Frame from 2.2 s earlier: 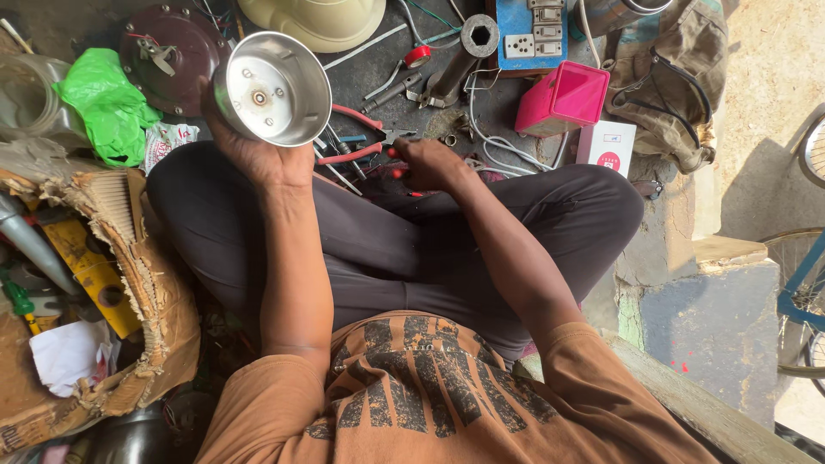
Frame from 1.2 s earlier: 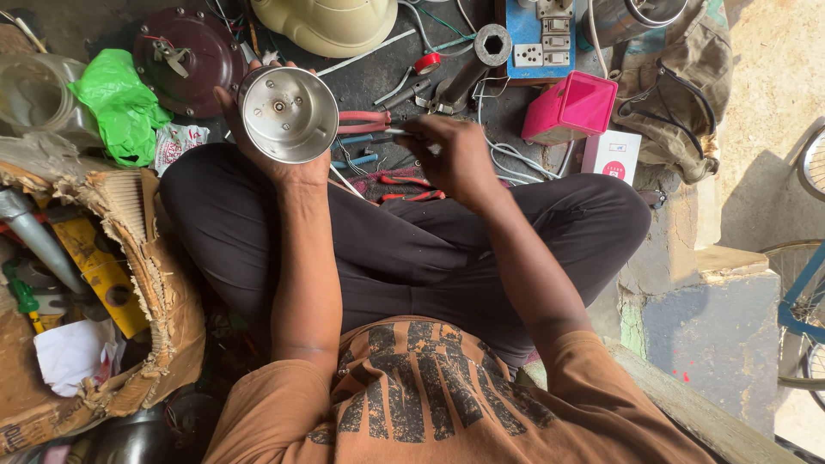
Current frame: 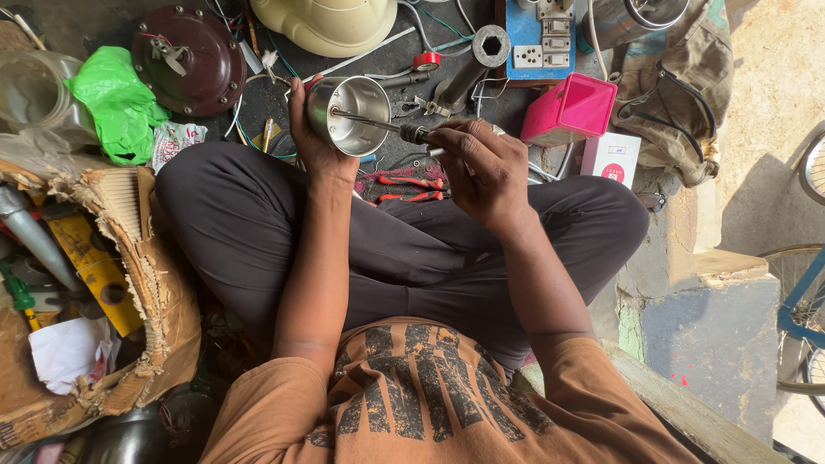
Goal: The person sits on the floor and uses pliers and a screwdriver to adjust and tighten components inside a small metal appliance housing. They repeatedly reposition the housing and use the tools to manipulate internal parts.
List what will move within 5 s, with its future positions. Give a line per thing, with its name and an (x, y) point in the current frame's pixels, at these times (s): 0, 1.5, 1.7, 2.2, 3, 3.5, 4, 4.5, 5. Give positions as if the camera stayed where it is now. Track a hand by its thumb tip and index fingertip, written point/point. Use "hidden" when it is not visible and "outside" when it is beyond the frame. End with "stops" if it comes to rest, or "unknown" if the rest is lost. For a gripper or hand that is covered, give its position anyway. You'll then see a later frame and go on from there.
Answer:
steel mixer jar with red base: (348, 115) (341, 102) (291, 90) (313, 106) (317, 101) (364, 118) (368, 115) stops
black-handled screwdriver: (397, 129) (408, 140) (416, 122) (373, 177) stops
dark metal socket rod: (404, 80) (404, 80) (404, 80) (404, 80) (407, 68) (384, 115) (374, 128) (365, 127) (363, 115)
left hand: (290, 84)/(315, 80) (282, 64)/(296, 55) (226, 86)/(244, 66) (252, 86)/(285, 70) (259, 90)/(289, 70) (311, 97)/(343, 87) (320, 96)/(348, 89) (327, 95)/(352, 91) (328, 99)/(356, 95)
right hand: (439, 152)/(436, 139) (421, 158)/(418, 138) (436, 142)/(427, 127) (396, 131)/(374, 110) (397, 78)/(422, 41) (402, 124)/(419, 108) (397, 131)/(416, 122) (393, 129)/(399, 110) (382, 128)/(385, 110)

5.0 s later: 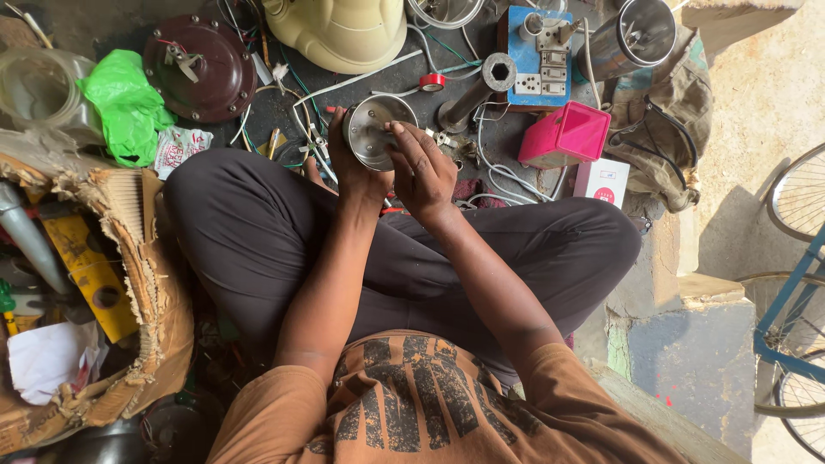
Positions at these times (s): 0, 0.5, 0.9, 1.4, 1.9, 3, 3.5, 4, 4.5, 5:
steel mixer jar with red base: (380, 130) (372, 126) (360, 127) (534, 36) (560, 32) (441, 25) (391, 87) (407, 98) stops
dark metal socket rod: (389, 126) (392, 129) (396, 136) hidden hidden (493, 77) (436, 110) (438, 122) (434, 117) (429, 118)
left hand: (337, 112)/(365, 110) (322, 110)/(347, 105) (308, 109)/(326, 103) (570, 79)/outside (582, 57)/outside outside (338, 50)/(378, 45) (351, 54)/(389, 56) stops
right hand: (394, 141)/(400, 124) (402, 137)/(410, 108) (393, 148)/(404, 134) (516, 75)/(522, 74) (504, 79)/(510, 76) (490, 91)/(512, 68) (439, 120)/(467, 106) (447, 123)/(485, 96) (439, 123)/(477, 94) (434, 126)/(466, 103)

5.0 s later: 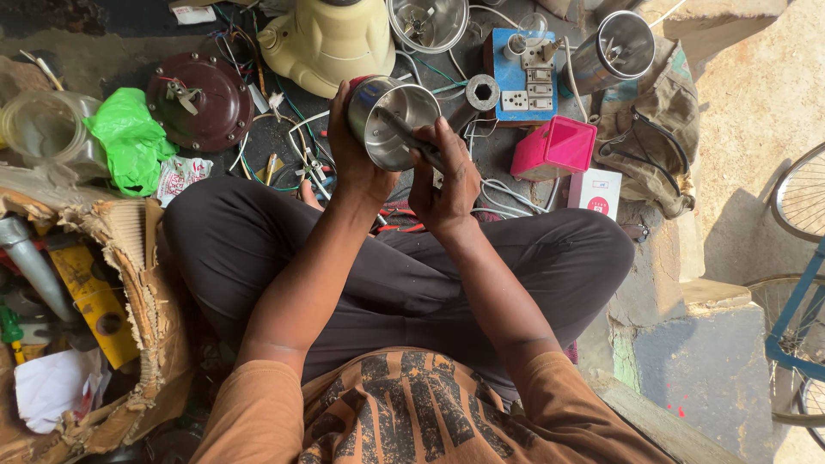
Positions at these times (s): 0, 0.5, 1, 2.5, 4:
steel mixer jar with red base: (392, 121) (397, 123) (399, 124) (417, 121) (374, 113)
dark metal socket rod: (412, 138) (420, 143) (415, 147) (483, 184) (479, 180)
left hand: (341, 86)/(375, 81) (343, 83)/(379, 83) (348, 87)/(378, 84) (451, 133)/(418, 89) (308, 80)/(374, 72)
right hand: (418, 145)/(444, 122) (426, 151)/(453, 127) (421, 154)/(446, 137) (494, 187)/(534, 170) (483, 193)/(537, 189)

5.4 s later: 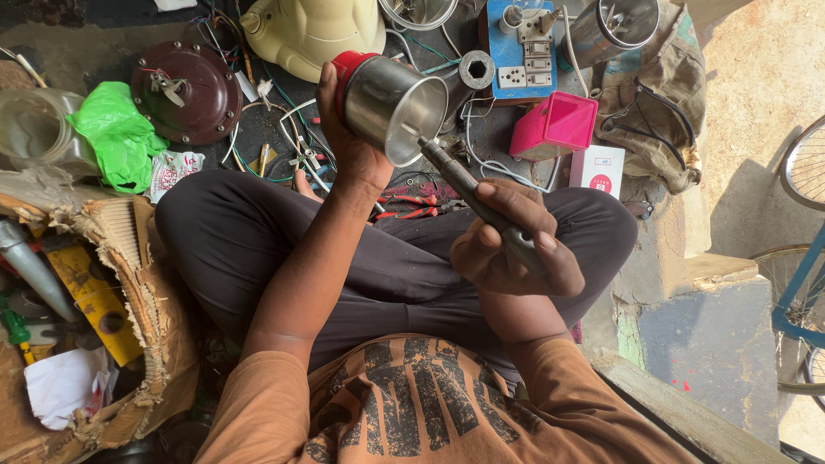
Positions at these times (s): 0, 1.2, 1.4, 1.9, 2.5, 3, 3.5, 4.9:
steel mixer jar with red base: (389, 106) (394, 100) (389, 100) (314, 68) (300, 72) (280, 75) (308, 77) (334, 81)
dark metal socket rod: (482, 206) (523, 265) (473, 193) (401, 145) (401, 166) stops
pink-handled pliers: (345, 149) (345, 149) (345, 149) (345, 149) (345, 149) (345, 149) (348, 151) (330, 136)
left hand: (322, 67)/(376, 51) (441, 123)/(396, 123) (437, 114)/(387, 118) (254, 55)/(263, 35) (215, 61)/(253, 21) (216, 68)/(246, 22) (225, 55)/(278, 21) (257, 54)/(267, 28)
right hand: (495, 240)/(550, 249) (539, 203)/(541, 185) (471, 204)/(562, 216) (411, 146)/(389, 119) (423, 195)/(416, 189) (401, 169)/(393, 155) (384, 149)/(383, 132) (425, 152)/(414, 116)

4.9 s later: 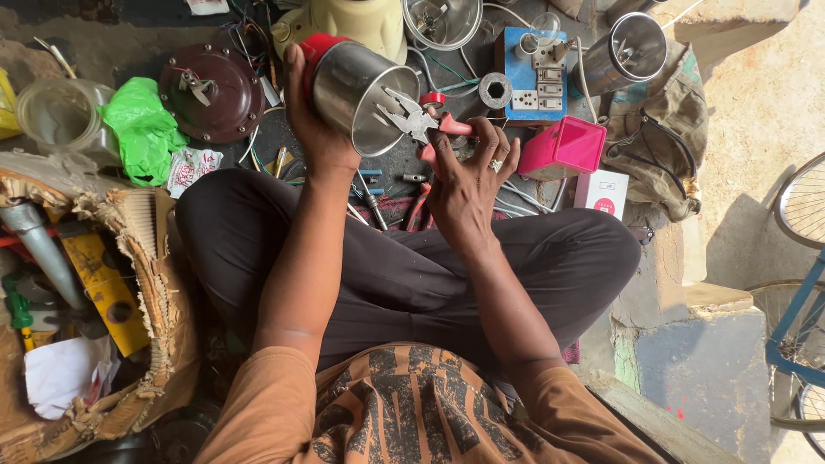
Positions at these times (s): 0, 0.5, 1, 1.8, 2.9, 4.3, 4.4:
steel mixer jar with red base: (358, 93) (381, 96) (427, 106) (375, 132) (308, 174) (361, 99) (363, 106)
pink-handled pliers: (432, 129) (428, 138) (434, 177) (406, 200) hidden (322, 140) (323, 144)
red and black pliers: (419, 209) (419, 209) hidden hidden (431, 173) (470, 190) (471, 190)
left hand: (289, 62)/(300, 39) (324, 58)/(336, 73) (449, 230)/(441, 142) (416, 260)/(440, 213) (322, 209)/(315, 190) (344, 161)/(318, 157) (345, 165)/(319, 160)
right hand: (441, 165)/(434, 131) (432, 162)/(445, 147) (409, 183)/(414, 179) (398, 233)/(399, 196) (400, 215)/(430, 179) (448, 241)/(446, 211) (450, 247)/(445, 213)

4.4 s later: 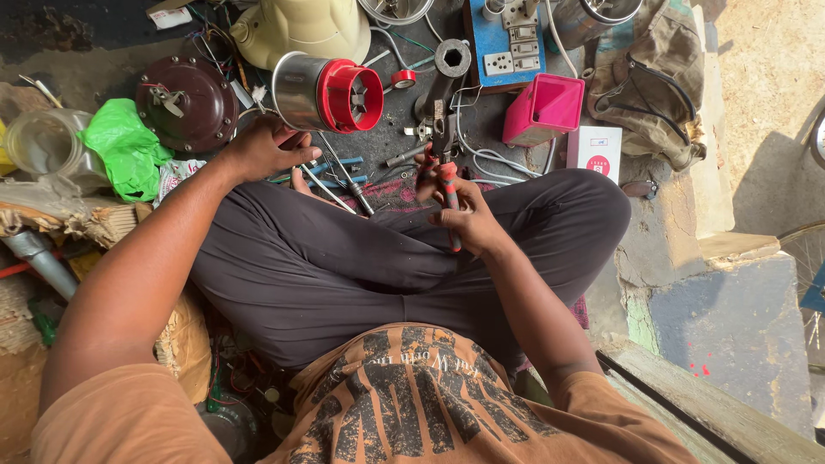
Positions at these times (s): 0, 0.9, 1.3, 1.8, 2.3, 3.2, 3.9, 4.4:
steel mixer jar with red base: (327, 94) (339, 110) (341, 107) (335, 102) (334, 101) (338, 106) (337, 104) (351, 124)
red and black pliers: (446, 165) (439, 118) (439, 113) (433, 128) (430, 130) (436, 113) (431, 124) (438, 150)
left hand: (318, 156)/(292, 155) (321, 160)/(298, 160) (321, 161)/(300, 157) (317, 154)/(295, 149) (317, 157)/(291, 151) (320, 160)/(299, 158) (319, 164)/(293, 156) (317, 174)/(307, 161)
right hand: (433, 225)/(425, 191) (446, 140)/(443, 103) (447, 131)/(468, 86) (434, 148)/(437, 125) (441, 148)/(435, 121) (448, 133)/(446, 95) (445, 151)/(439, 117) (456, 178)/(435, 125)

